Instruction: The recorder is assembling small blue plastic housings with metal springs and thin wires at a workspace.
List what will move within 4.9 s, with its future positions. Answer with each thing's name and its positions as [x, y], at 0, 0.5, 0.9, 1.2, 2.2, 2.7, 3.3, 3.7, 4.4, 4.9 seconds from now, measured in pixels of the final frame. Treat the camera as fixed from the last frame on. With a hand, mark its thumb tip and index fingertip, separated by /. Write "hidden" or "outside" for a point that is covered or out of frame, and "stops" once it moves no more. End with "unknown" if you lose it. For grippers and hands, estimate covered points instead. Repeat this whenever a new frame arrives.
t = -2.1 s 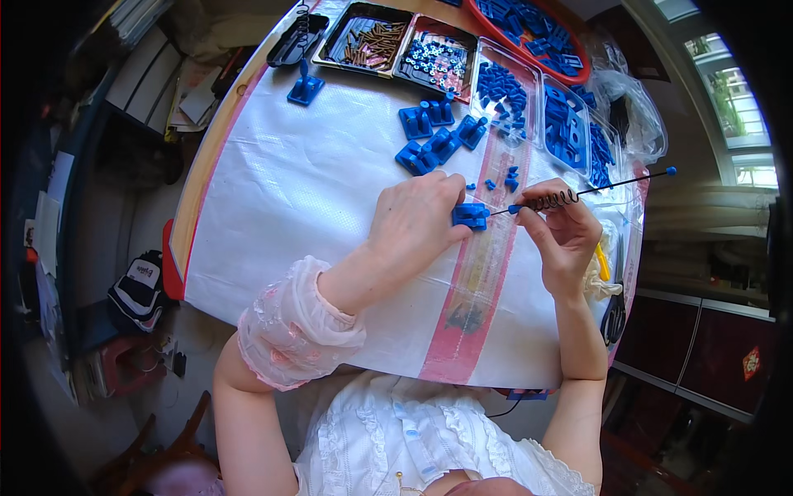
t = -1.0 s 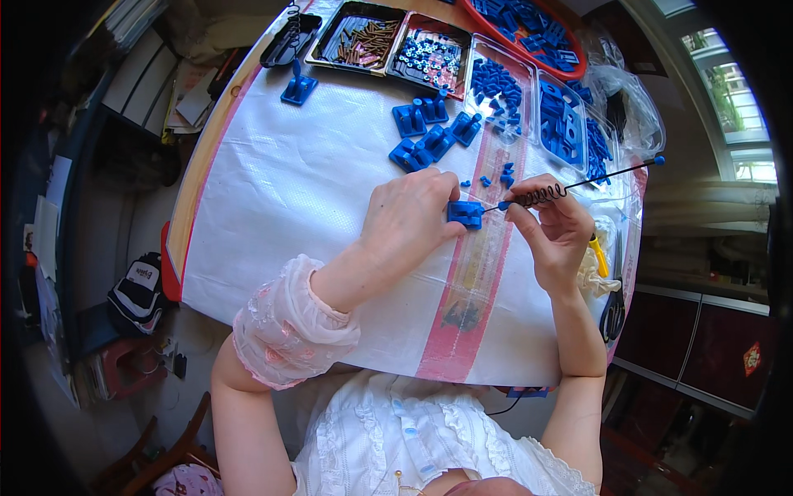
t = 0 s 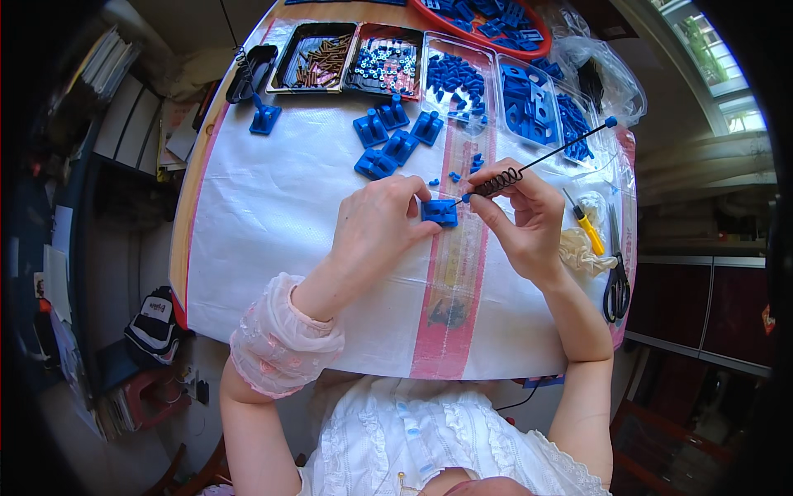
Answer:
black coiled antenna wire with blue tips: [509, 177] [508, 182] [505, 179] [508, 177] [502, 184] [490, 188] [493, 190] [496, 185] [504, 177] [500, 180]

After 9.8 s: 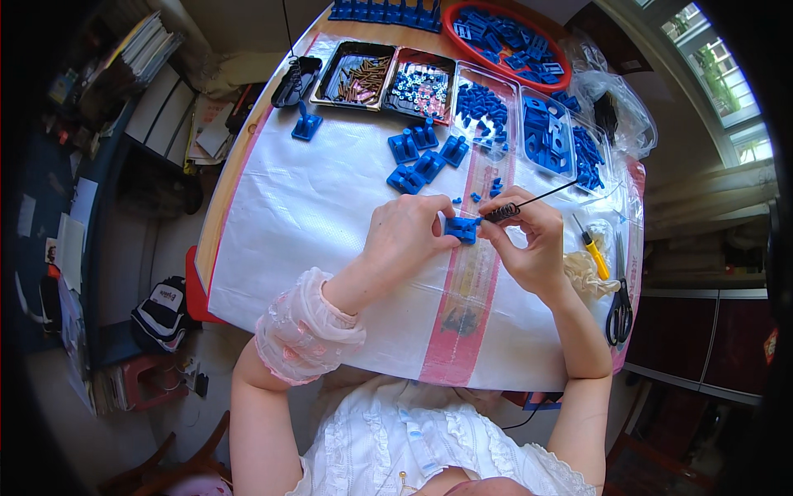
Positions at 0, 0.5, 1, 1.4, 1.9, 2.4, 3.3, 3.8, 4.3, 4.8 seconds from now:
black coiled antenna wire with blue tips: [509, 211] [496, 207] [497, 206] [495, 207] [496, 208] [497, 208] [496, 205] [497, 204] [487, 201] [489, 201]
small translucent white glue bottle: [591, 210] [591, 210] [591, 210] [591, 210] [591, 210] [591, 210] [591, 210] [591, 210] [563, 211] [596, 217]
right hand: [486, 225]/[482, 211] [480, 224]/[480, 211] [482, 223]/[482, 213] [481, 224]/[480, 211] [482, 224]/[481, 211] [482, 224]/[480, 211] [481, 224]/[485, 210] [606, 232]/[609, 204] [566, 225]/[582, 203] [583, 220]/[587, 205]

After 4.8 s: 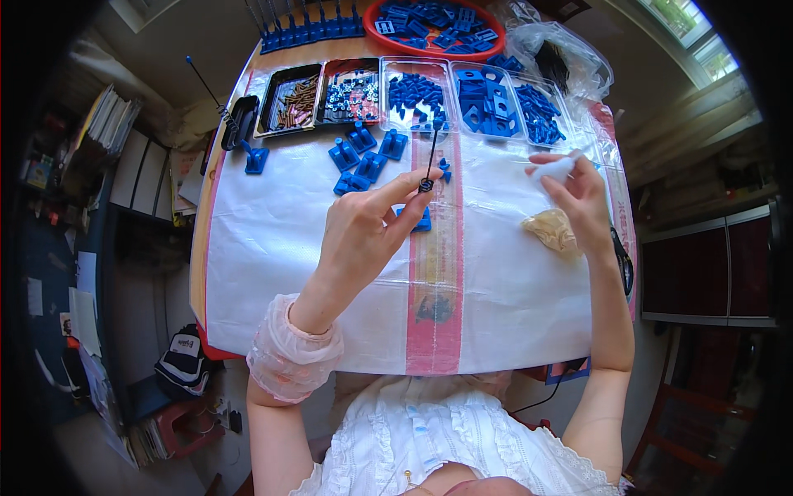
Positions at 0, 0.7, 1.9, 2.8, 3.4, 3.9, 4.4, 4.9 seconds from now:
small translucent white glue bottle: [554, 171] [565, 192] [522, 208] [515, 204] stops
right hand: [541, 178]/[544, 161] [577, 182]/[562, 186] [527, 197]/[531, 202] [520, 194]/[524, 199] stops

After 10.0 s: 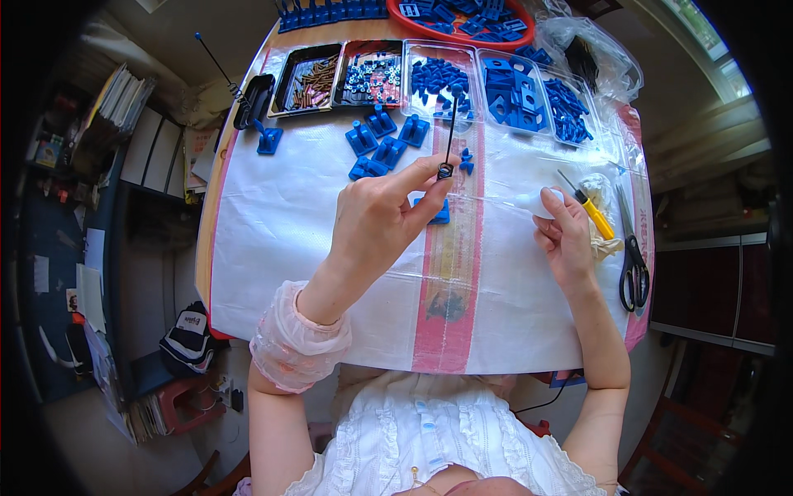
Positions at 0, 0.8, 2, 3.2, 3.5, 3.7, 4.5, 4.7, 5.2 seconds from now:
small translucent white glue bottle: [541, 203] [546, 208] [542, 209] [548, 208] [543, 209] [543, 209] [560, 202] [576, 197] [575, 184]
right hand: [546, 190]/[547, 199] [551, 198]/[550, 202] [543, 198]/[544, 202] [551, 197]/[553, 199] [547, 196]/[548, 200] [545, 197]/[545, 201] [568, 191]/[559, 189] [584, 187]/[569, 181] [590, 179]/[579, 196]

